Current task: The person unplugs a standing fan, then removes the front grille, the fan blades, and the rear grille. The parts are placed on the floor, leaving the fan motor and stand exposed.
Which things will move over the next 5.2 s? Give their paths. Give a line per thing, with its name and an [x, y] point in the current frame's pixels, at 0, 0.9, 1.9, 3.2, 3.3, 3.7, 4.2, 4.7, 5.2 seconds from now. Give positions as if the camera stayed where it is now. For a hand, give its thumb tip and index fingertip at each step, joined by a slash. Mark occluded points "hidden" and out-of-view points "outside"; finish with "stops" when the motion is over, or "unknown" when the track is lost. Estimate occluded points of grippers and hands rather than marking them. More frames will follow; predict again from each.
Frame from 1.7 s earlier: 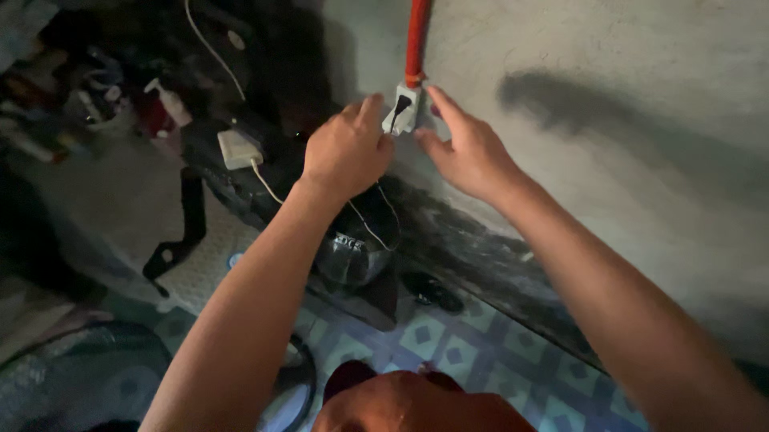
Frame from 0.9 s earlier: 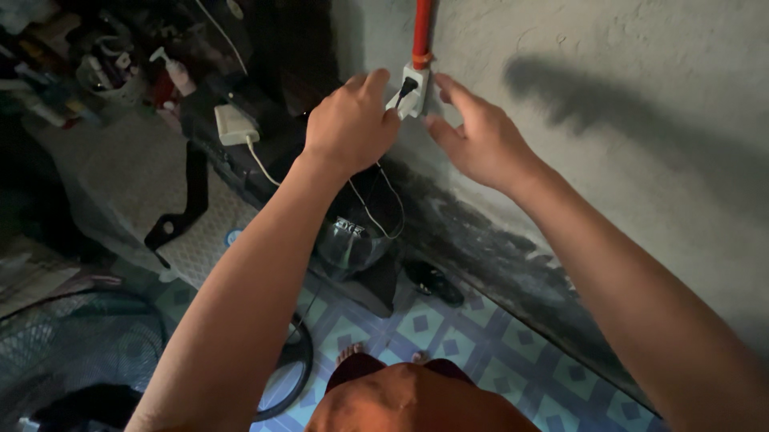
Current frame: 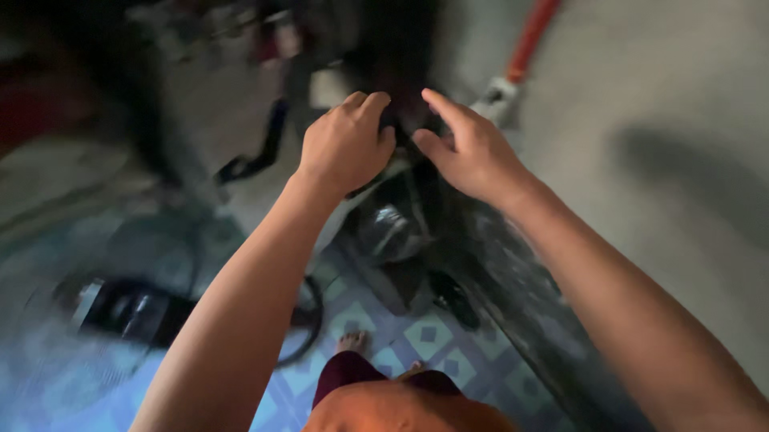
left hand: [388, 130]/[383, 97] [311, 277]/[294, 257] [144, 371]/[112, 338] [30, 331]/[22, 286] [32, 327]/[24, 284] [60, 318]/[59, 276] [30, 313]/[33, 269] [89, 295]/[108, 275] [141, 257]/[146, 251]
right hand: [416, 136]/[427, 88] [357, 254]/[344, 219] [149, 366]/[146, 309] [94, 320]/[141, 290] [97, 314]/[136, 290] [70, 329]/[124, 314] [48, 331]/[107, 315] [135, 323]/[159, 319] [172, 282]/[178, 275]

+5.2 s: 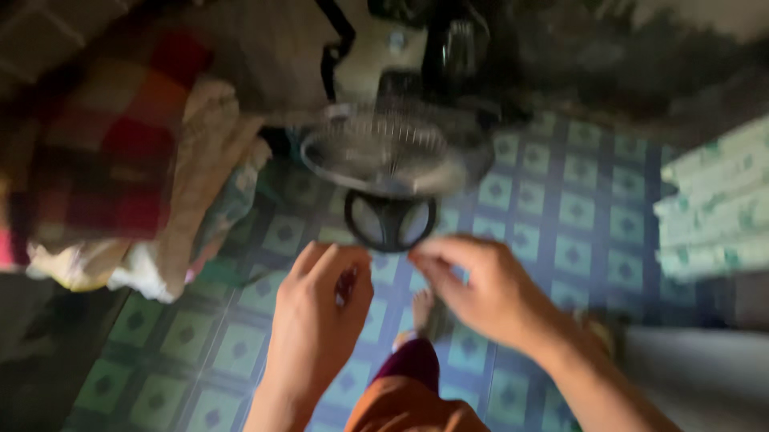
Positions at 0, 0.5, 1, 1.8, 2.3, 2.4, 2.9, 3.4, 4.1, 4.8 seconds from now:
left hand: [361, 274]/[364, 261] [416, 175]/[411, 164] [494, 80]/[480, 70] outside outside outside outside outside outside outside
right hand: [422, 271]/[414, 262] [470, 146]/[460, 138] [554, 55]/[537, 38] outside outside outside outside outside outside outside

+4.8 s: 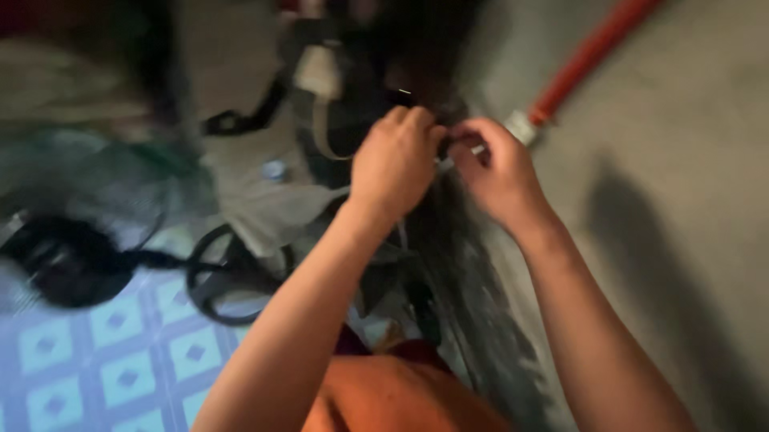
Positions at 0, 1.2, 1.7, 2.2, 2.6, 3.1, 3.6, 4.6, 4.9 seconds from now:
black standing fan: [108, 252] [108, 252] [108, 252] [228, 222] [241, 229] [241, 236] [179, 279] outside outside
black power plug with cord: [442, 144] [184, 127] outside [200, 274] [235, 273] [233, 282] [163, 358] outside outside
left hand: [440, 128]/[427, 132] [234, 146]/[241, 157] [104, 190]/[142, 221] [227, 232]/[236, 223] [238, 232]/[247, 224] [246, 245]/[247, 238] [182, 301]/[186, 292] outside outside
right hand: [453, 143]/[452, 127] [326, 182]/[328, 183] [279, 153]/[282, 158] [233, 147]/[233, 152] [204, 135]/[201, 132] [214, 169]/[207, 157] [143, 210]/[138, 196] outside outside

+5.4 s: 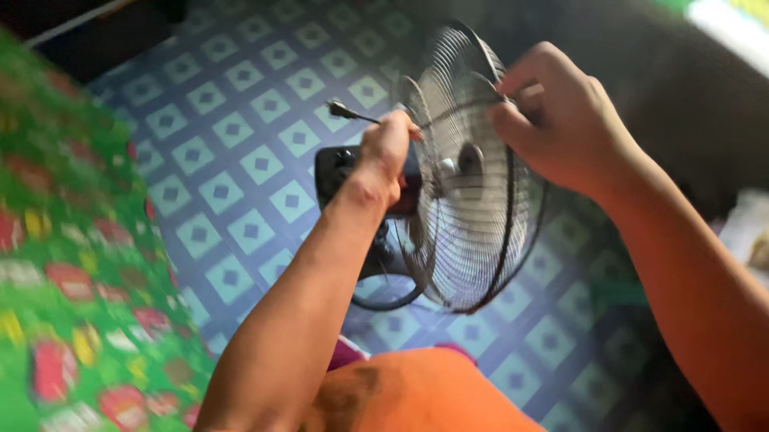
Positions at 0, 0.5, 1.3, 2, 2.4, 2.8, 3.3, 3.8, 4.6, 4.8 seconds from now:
black standing fan: [427, 186] [356, 101] [397, 60] [389, 68] [398, 88] [365, 34] stops
black power plug with cord: [340, 109] [312, 21] [454, 13] [459, 47] [467, 64] outside outside [256, 75] [303, 47] [308, 36]
left hand: [409, 127]/[410, 136] [362, 54]/[370, 68] [443, 41]/[437, 57] [433, 64]/[428, 79] [446, 91]/[441, 104] [412, 3]/[418, 26] outside/[233, 3] [251, 80]/[260, 89] [308, 52]/[313, 41] [313, 43]/[316, 31]
right hand: [491, 117]/[504, 94] [396, 34]/[400, 21] outside outside/[389, 5] [394, 39]/[401, 47] [377, 58]/[414, 50] [273, 126]/[284, 106] [320, 108]/[329, 93] [333, 81]/[340, 51] [332, 81]/[338, 54]

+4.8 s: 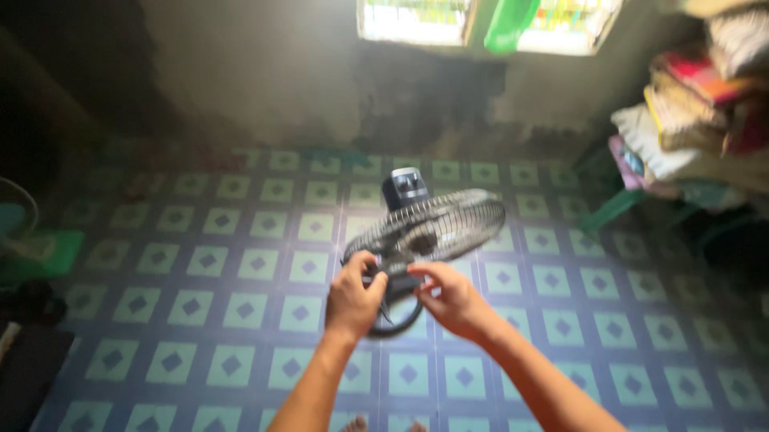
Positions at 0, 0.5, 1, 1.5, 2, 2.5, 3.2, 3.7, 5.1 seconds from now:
black standing fan: [415, 238] [415, 238] [415, 238] [415, 238] [415, 238] [415, 238] [415, 238] [415, 238] [428, 227]
black power plug with cord: [370, 270] [378, 247] [393, 220] hidden hidden hidden hidden hidden hidden
left hand: [382, 274]/[373, 261] [388, 253]/[381, 240] [401, 222]/[394, 213] [395, 209]/[390, 200] [397, 208]/[389, 197] [405, 206]/[394, 198] [367, 225]/[360, 214] [373, 248]/[371, 237] [337, 266]/[335, 266]
right hand: [418, 292]/[412, 269] [412, 274]/[406, 251] [413, 248]/[407, 228] [423, 214]/[421, 192] [428, 207]/[425, 188] [414, 216]/[411, 193] [424, 221]/[419, 199] [398, 246]/[390, 231] [431, 239]/[416, 223]

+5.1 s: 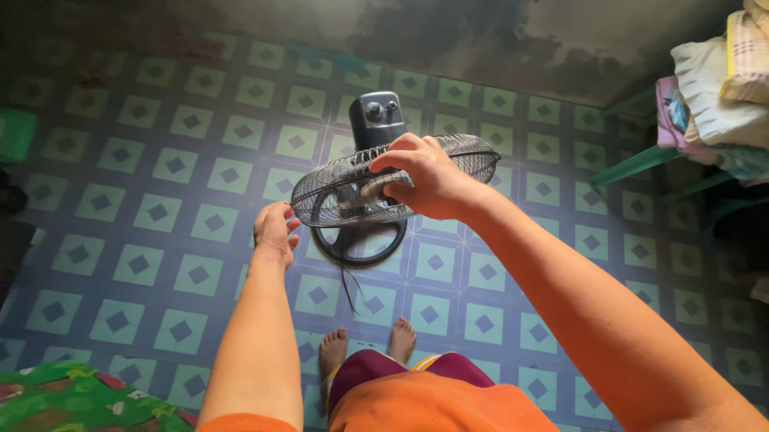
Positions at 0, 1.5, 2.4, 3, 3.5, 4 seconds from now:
black standing fan: [384, 180] [383, 157] [428, 163] [435, 171] [428, 170] [424, 169]
left hand: [285, 203]/[285, 202] [446, 140]/[442, 136] [494, 160]/[493, 154] [492, 181]/[490, 161] [499, 176]/[493, 163] [502, 172]/[493, 160]
right hand: [390, 194]/[372, 171] [462, 126]/[456, 117] [500, 159]/[488, 154] [498, 160]/[495, 170] [499, 163]/[494, 168] [503, 163]/[495, 163]

